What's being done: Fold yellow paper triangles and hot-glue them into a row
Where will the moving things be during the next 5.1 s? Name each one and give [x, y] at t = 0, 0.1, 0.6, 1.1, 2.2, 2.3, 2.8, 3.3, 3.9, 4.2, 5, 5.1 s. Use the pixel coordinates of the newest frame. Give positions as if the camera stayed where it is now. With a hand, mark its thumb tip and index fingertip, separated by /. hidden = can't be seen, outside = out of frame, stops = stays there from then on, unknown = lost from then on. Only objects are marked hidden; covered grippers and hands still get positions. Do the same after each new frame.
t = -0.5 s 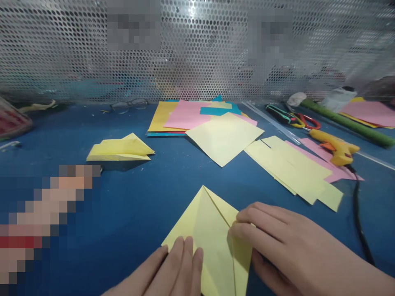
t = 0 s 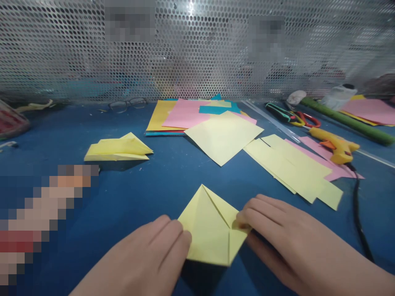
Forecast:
folded yellow paper triangle: [210, 229] [208, 216] [204, 216] [207, 215] [206, 217] [207, 216] [204, 218] [205, 218] [198, 222] stops
right hand: [245, 227]/[245, 239] [240, 222]/[245, 235] [247, 216]/[212, 207] [240, 219]/[212, 202] [245, 213]/[221, 226] [246, 216]/[224, 228] [251, 219]/[225, 227] [223, 236]/[212, 198] [209, 215]/[243, 220] [212, 211]/[226, 215] [216, 211]/[184, 201] [215, 211]/[184, 201]

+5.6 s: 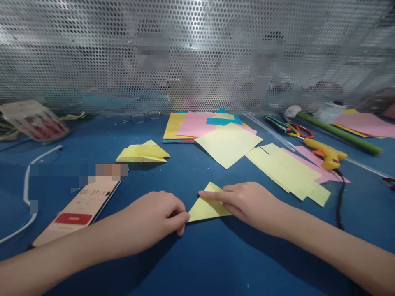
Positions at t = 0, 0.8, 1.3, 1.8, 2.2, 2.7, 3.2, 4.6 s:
folded yellow paper triangle: [211, 205] [215, 202] [214, 202] [212, 203] [211, 202] [214, 202] [215, 203] [210, 216]
left hand: [187, 214]/[177, 237] [185, 220]/[207, 219] [192, 228]/[205, 219] [172, 239]/[209, 220] [181, 225]/[211, 216] [186, 230]/[213, 220] [178, 217]/[190, 229] [200, 209]/[198, 213]
right hand: [224, 200]/[200, 193] [226, 197]/[203, 193] [226, 196]/[204, 192] [216, 198]/[207, 183] [210, 212]/[207, 182] [229, 209]/[214, 177] [250, 207]/[225, 177] [221, 207]/[223, 207]

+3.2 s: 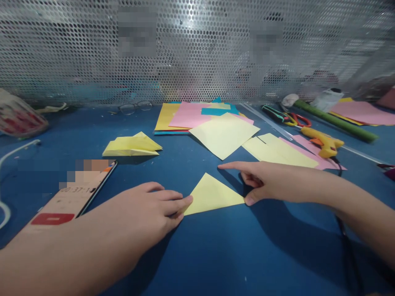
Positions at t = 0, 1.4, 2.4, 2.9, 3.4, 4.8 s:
folded yellow paper triangle: [210, 196] [205, 210] stops
left hand: [169, 213]/[183, 224] [194, 203]/[191, 207] [180, 204]/[180, 223] [180, 208]/[188, 216] [180, 215]/[189, 218] [182, 227]/[197, 214]
right hand: [247, 198]/[220, 168] [216, 199]/[219, 200] [210, 212]/[210, 213] [212, 208]/[210, 211] [215, 204]/[202, 206] [223, 207]/[212, 215]

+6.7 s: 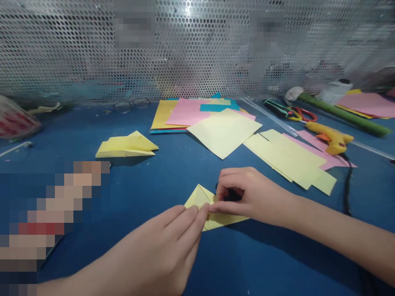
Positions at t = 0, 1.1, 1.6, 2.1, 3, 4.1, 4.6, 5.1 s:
folded yellow paper triangle: [204, 210] hidden [196, 214] stops
yellow hot glue gun: [331, 136] [331, 136] [333, 119] [334, 100] [234, 176] [237, 178] [245, 173] [238, 178]
right hand: [209, 208]/[224, 206] [320, 119]/[340, 127] unknown

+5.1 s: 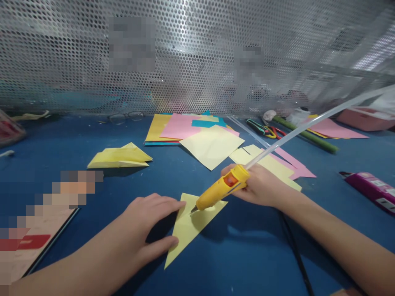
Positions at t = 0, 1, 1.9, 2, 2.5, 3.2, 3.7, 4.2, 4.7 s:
right hand: [227, 187]/[224, 184] [226, 190]/[225, 190] [229, 185]/[231, 188] [228, 187]/[231, 189] [222, 190]/[225, 190] [223, 191]/[231, 194] [230, 184]/[235, 188] [231, 185]/[241, 191] [231, 184]/[231, 185]

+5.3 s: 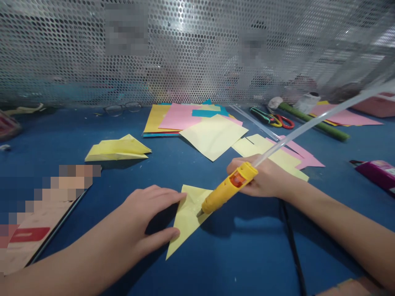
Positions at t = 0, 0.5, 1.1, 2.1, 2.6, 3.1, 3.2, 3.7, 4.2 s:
yellow hot glue gun: [231, 186] [238, 184] [235, 188] [245, 171] [297, 110] [302, 146] stops
left hand: [179, 229]/[186, 200] [180, 226]/[187, 200] [181, 227]/[187, 199] [182, 227]/[186, 199] [178, 228]/[193, 207] [176, 229]/[198, 211] [170, 233]/[198, 210] [171, 234]/[202, 214] [162, 240]/[203, 223]
right hand: [231, 179]/[235, 182] [236, 175]/[239, 180] [234, 177]/[237, 181] [245, 163]/[247, 166] [279, 123]/[288, 130] [292, 124]/[296, 123] [282, 129]/[291, 130] [216, 194]/[199, 199] [213, 200]/[203, 204]

